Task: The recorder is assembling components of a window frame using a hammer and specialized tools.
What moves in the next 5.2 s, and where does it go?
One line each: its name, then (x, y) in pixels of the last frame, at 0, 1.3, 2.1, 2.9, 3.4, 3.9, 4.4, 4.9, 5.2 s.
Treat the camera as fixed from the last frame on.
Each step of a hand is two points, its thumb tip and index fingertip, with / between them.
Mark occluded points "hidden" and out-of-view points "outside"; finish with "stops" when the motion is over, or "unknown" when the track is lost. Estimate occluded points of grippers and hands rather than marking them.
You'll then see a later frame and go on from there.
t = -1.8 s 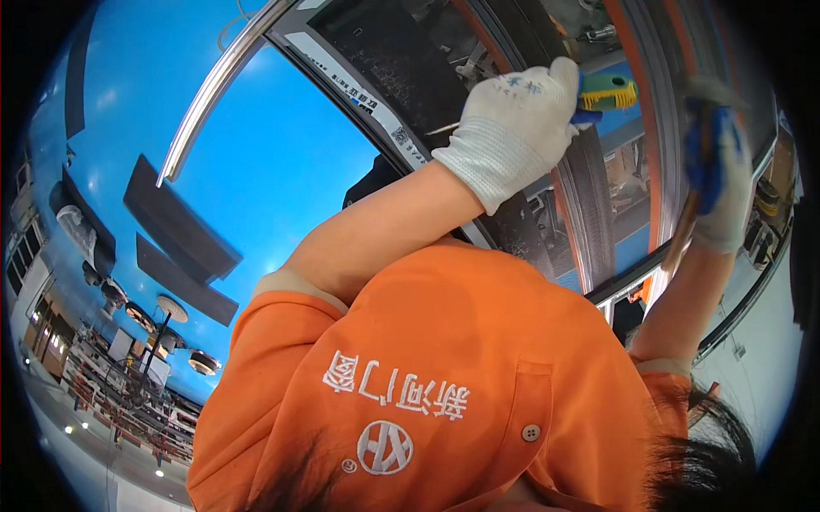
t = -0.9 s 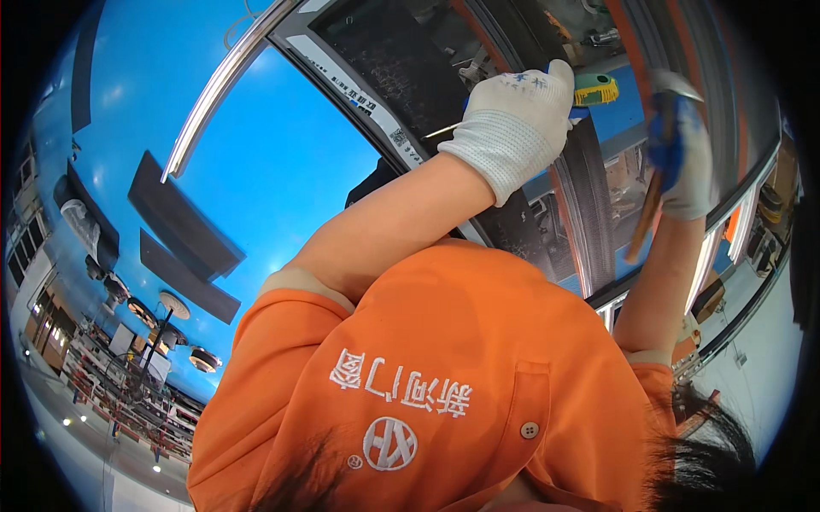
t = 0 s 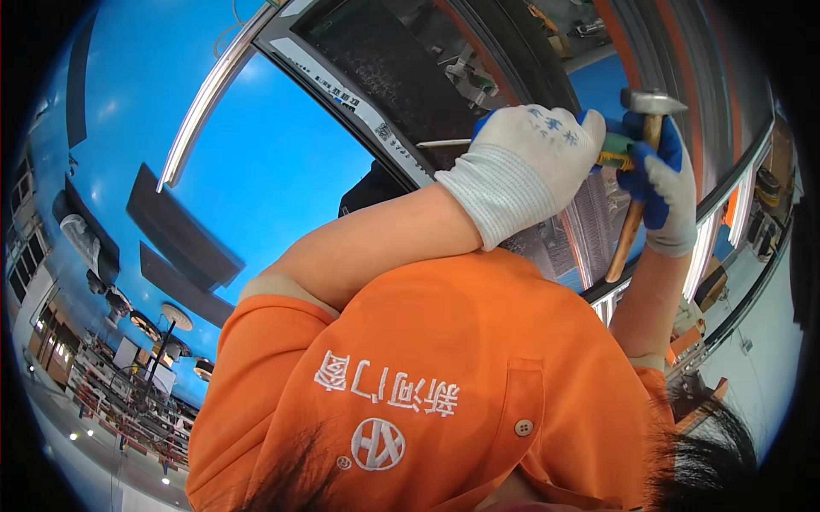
hammer with wooden handle: (647, 160) (714, 198) (655, 180) (668, 183) (655, 189) (676, 181) (647, 147) (670, 153) (678, 174)
green and yellow screwdriver: (605, 150) (589, 139) (568, 129) (593, 132) (592, 120) (585, 106) (573, 96) (571, 98) (570, 102)
left hand: (566, 151)/(567, 123) (565, 153)/(562, 119) (545, 136)/(536, 113) (566, 149)/(559, 120) (567, 132)/(556, 103) (558, 119)/(549, 96) (549, 114)/(539, 93) (546, 114)/(533, 95) (540, 121)/(529, 106)
right hand: (645, 138)/(633, 113) (727, 175)/(711, 145) (676, 147)/(665, 130) (687, 153)/(670, 143) (667, 157)/(652, 145) (688, 147)/(673, 133) (694, 109)/(680, 95) (676, 113)/(658, 99) (704, 149)/(694, 127)

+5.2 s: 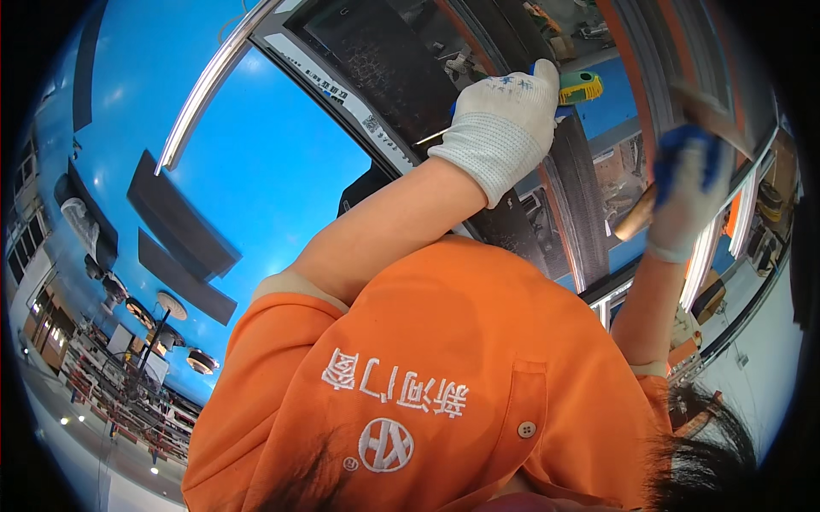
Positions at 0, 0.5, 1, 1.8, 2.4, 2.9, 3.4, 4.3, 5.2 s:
hammer with wooden handle: (679, 164) (665, 198) (650, 217) (675, 198) (682, 207) (713, 249) (703, 217) (701, 196) (738, 266)
green and yellow screwdriver: (568, 91) (621, 167) (612, 191) (607, 162) (606, 132) (605, 133) (601, 131) (596, 133) (606, 166)
left hand: (537, 110)/(526, 95) (582, 167)/(585, 139) (581, 199)/(587, 172) (578, 172)/(588, 133) (576, 155)/(582, 114) (574, 153)/(577, 116) (571, 147)/(573, 113) (574, 150)/(573, 108) (589, 187)/(600, 138)
right hand: (705, 136)/(694, 116) (674, 170)/(685, 148) (640, 202)/(653, 175) (662, 191)/(686, 152) (699, 201)/(695, 182) (704, 195)/(695, 176) (688, 184)/(684, 165) (715, 181)/(713, 151) (780, 275)/(770, 234)

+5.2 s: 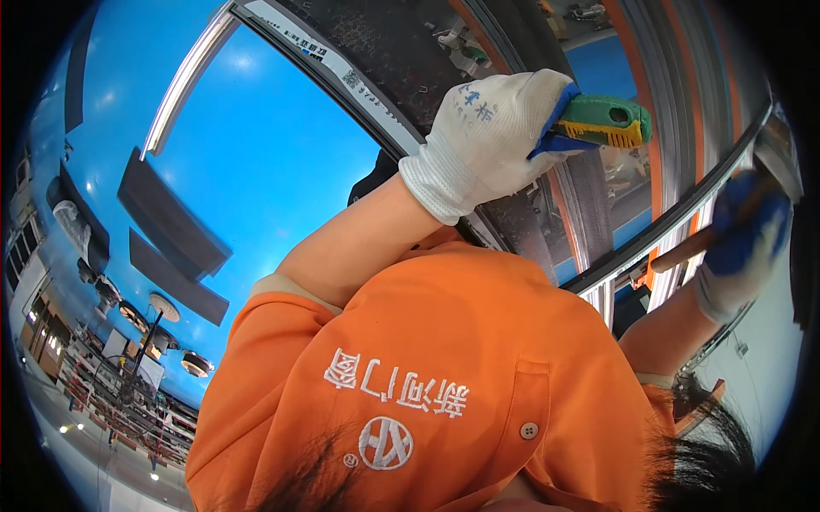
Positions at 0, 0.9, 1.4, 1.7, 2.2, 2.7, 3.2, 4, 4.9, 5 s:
hammer with wooden handle: (730, 218) (682, 174) (690, 155) (667, 148) (677, 176) (669, 179) (675, 141) (741, 161) (690, 148) (657, 146)
green and yellow screwdriver: (579, 119) (572, 98) (574, 86) (571, 83) (594, 101) (589, 91) (567, 67) (573, 72) (570, 88) (573, 104)
left hand: (565, 144)/(568, 89) (559, 114)/(552, 71) (548, 98)/(536, 72) (547, 101)/(535, 76) (568, 118)/(566, 75) (568, 110)/(560, 63) (562, 95)/(541, 48) (557, 103)/(546, 66) (537, 107)/(530, 85) (536, 111)/(531, 92)
right hand: (776, 224)/(760, 181) (699, 157)/(694, 122) (716, 120)/(700, 99) (687, 114)/(670, 99) (696, 139)/(676, 123) (682, 143)/(666, 129) (737, 126)/(742, 103) (763, 136)/(743, 105) (703, 106)/(682, 96) (686, 101)/(662, 92)

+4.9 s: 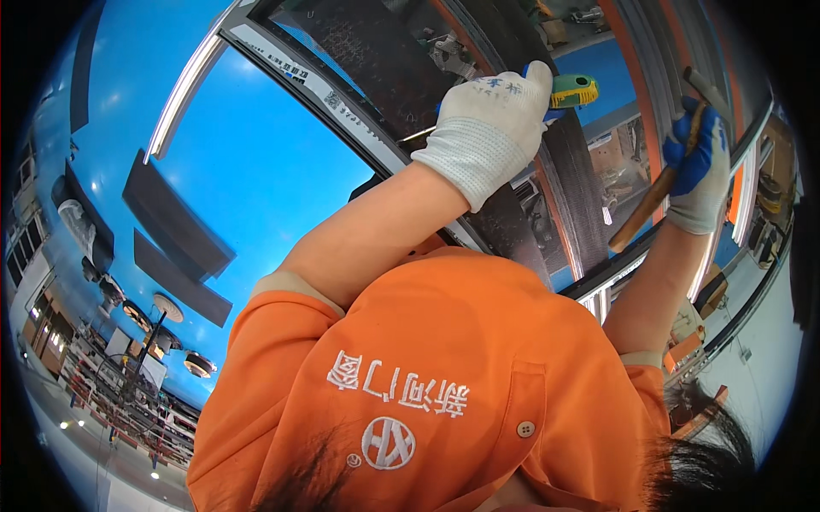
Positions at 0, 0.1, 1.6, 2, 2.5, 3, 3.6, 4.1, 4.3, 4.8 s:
hammer with wooden handle: (683, 151) (649, 150) (636, 208) (617, 242) (602, 281) (551, 307) (522, 356) (515, 355) (480, 319) (505, 338)
green and yellow screwdriver: (559, 93) (562, 110) (566, 160) (543, 206) (515, 225) (501, 226) (505, 242) (500, 242) (492, 239) (546, 178)
left hand: (526, 114)/(518, 92) (525, 118)/(520, 99) (543, 171)/(543, 145) (521, 207)/(527, 177) (488, 235)/(503, 202) (481, 226)/(502, 196) (486, 251)/(498, 214) (481, 248)/(490, 213) (470, 250)/(486, 213) (514, 208)/(545, 173)
right hand: (696, 107)/(675, 97) (677, 102)/(654, 94) (658, 175)/(641, 157) (634, 213)/(619, 200) (614, 264)/(599, 259) (560, 291)/(546, 280) (552, 349)/(547, 334) (524, 328)/(519, 311) (524, 328)/(520, 316) (536, 326)/(530, 312)

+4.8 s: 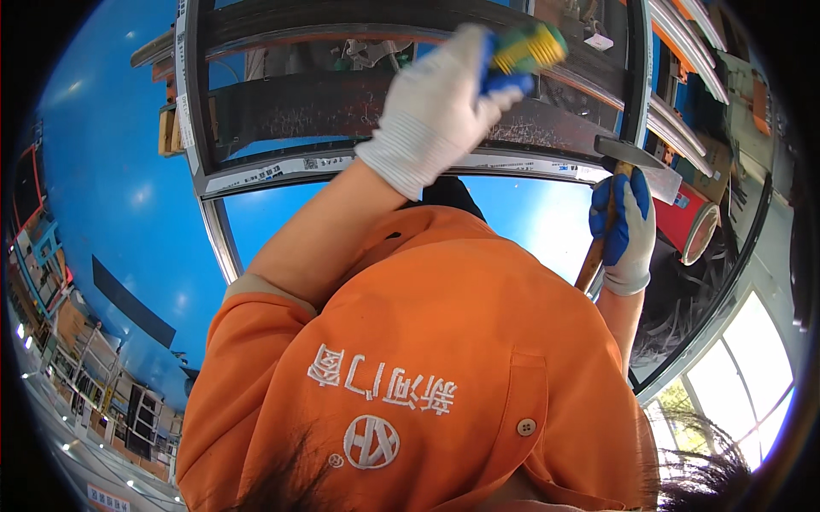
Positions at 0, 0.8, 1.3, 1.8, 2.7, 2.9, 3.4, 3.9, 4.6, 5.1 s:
hammer with wooden handle: (611, 211) (623, 96) (594, 48) outside (570, 67) (565, 70) (583, 76) (576, 32) outside outside
green and yellow screwdriver: (506, 56) (474, 2) outside outside (537, 91) (531, 94) (556, 94) (537, 55) (505, 28) (504, 19)
left hand: (512, 101)/(499, 54) (467, 25)/outside (424, 28)/(395, 16) (459, 28)/(438, 5) (506, 111)/(508, 83) (504, 114)/(507, 88) (518, 100)/(530, 81) (519, 83)/(508, 46) (504, 64)/(469, 20) (509, 62)/(470, 16)
right hand: (627, 179)/(613, 171) (608, 62)/(591, 56) (570, 19)/(556, 16) outside (554, 90)/(521, 44) (550, 93)/(518, 46) (572, 96)/(539, 47) (567, 44)/outside (530, 4)/outside (536, 11)/outside

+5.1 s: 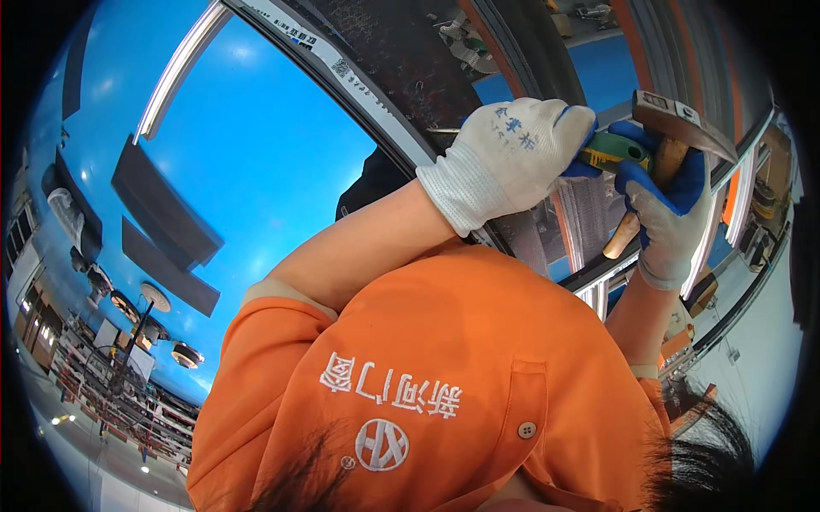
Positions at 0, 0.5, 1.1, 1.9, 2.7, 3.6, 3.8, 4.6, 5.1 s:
hammer with wooden handle: (660, 177) (674, 198) (672, 190) (640, 159) (644, 170) (623, 214) (642, 239) (631, 241) (644, 223)
green and yellow screwdriver: (596, 150) (592, 123) (586, 118) (574, 97) (577, 104) (562, 175) (606, 179) (567, 195) (607, 209)
left hand: (557, 171)/(580, 122) (557, 145)/(566, 100) (559, 126)/(559, 95) (545, 112)/(539, 88) (544, 121)/(538, 102) (510, 159)/(530, 137) (404, 83)/(412, 32) (527, 192)/(574, 143) (572, 221)/(592, 183)
right hand: (624, 174)/(655, 123) (683, 174)/(673, 158) (671, 148)/(662, 134) (668, 114)/(650, 102) (655, 123)/(634, 114) (628, 183)/(624, 163) (658, 205)/(654, 188) (632, 218)/(635, 195) (633, 217)/(642, 176)

